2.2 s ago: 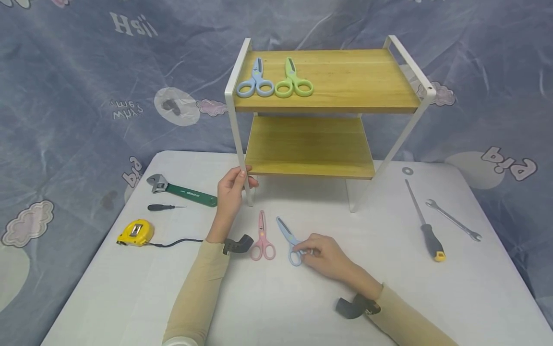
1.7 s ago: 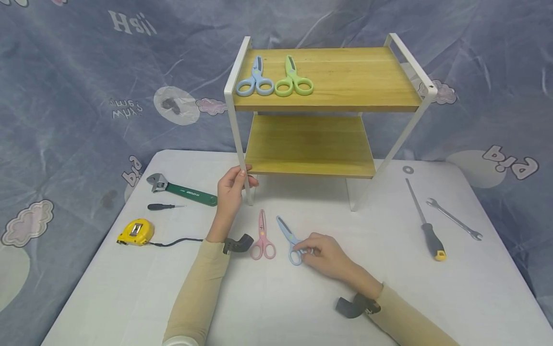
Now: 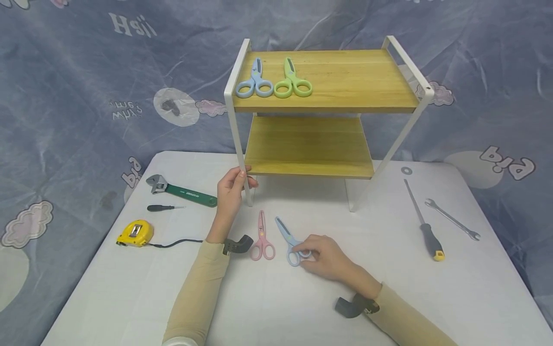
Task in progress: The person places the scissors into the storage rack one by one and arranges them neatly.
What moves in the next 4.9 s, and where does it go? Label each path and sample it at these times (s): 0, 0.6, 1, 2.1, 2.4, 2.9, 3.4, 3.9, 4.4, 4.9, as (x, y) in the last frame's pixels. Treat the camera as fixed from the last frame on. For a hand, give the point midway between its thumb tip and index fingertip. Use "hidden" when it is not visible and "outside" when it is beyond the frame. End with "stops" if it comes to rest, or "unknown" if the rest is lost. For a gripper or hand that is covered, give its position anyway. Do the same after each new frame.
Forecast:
right hand: (303, 259) (304, 259) (309, 258) (314, 259) (313, 258) (313, 258) (313, 259) (314, 263) (312, 263) (314, 256)

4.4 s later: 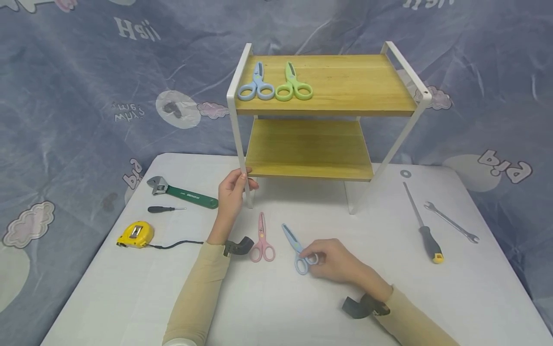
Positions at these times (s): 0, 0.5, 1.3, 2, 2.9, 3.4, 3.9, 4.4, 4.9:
light blue scissors: (300, 250) (300, 245) (345, 185) (353, 130) (336, 80) (330, 78) stops
right hand: (312, 265) (314, 258) (369, 202) (380, 144) (351, 90) (341, 83) (340, 87) stops

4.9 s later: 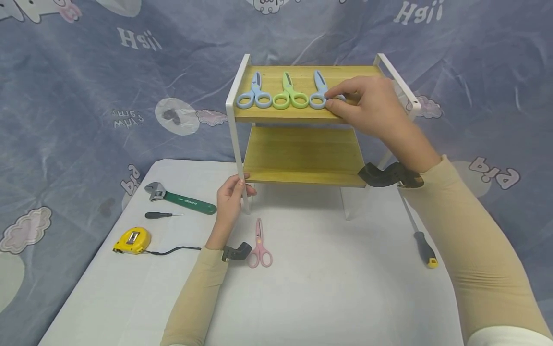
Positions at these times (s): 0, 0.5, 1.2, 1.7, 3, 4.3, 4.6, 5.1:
right hand: (333, 99) (332, 99) (333, 98) (333, 98) (340, 179) (275, 239) (272, 244) (266, 255)

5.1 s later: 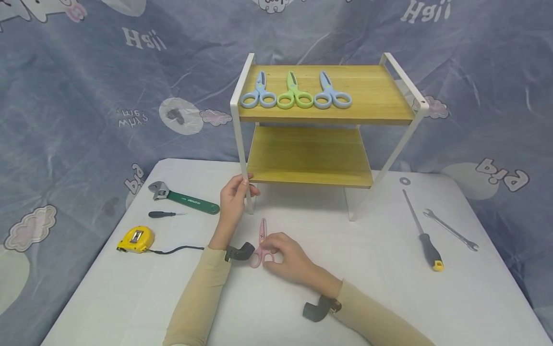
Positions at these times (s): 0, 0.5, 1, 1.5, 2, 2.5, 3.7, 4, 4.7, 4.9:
pink scissors: (262, 245) (262, 246) (262, 246) (262, 245) (262, 245) (262, 245) (266, 245) (268, 243) (273, 238) (273, 238)
right hand: (269, 256) (270, 258) (269, 263) (271, 261) (275, 265) (276, 264) (282, 263) (283, 259) stops

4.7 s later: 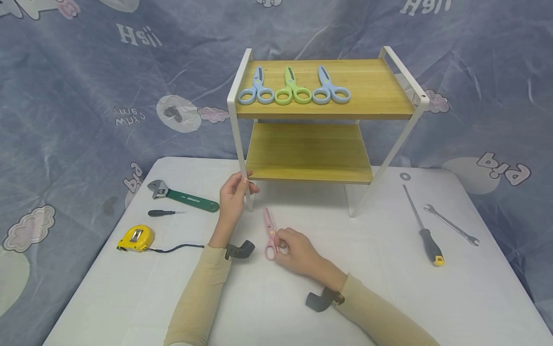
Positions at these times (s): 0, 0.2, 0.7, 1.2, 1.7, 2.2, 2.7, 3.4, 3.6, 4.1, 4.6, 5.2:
pink scissors: (273, 235) (273, 235) (268, 239) (268, 239) (268, 241) (268, 241) (268, 241) (275, 243) (278, 241) (297, 235) (321, 207) (382, 130)
right hand: (284, 252) (283, 252) (279, 252) (276, 255) (275, 260) (275, 260) (276, 258) (284, 260) (289, 259) (310, 254) (343, 230) (406, 151)

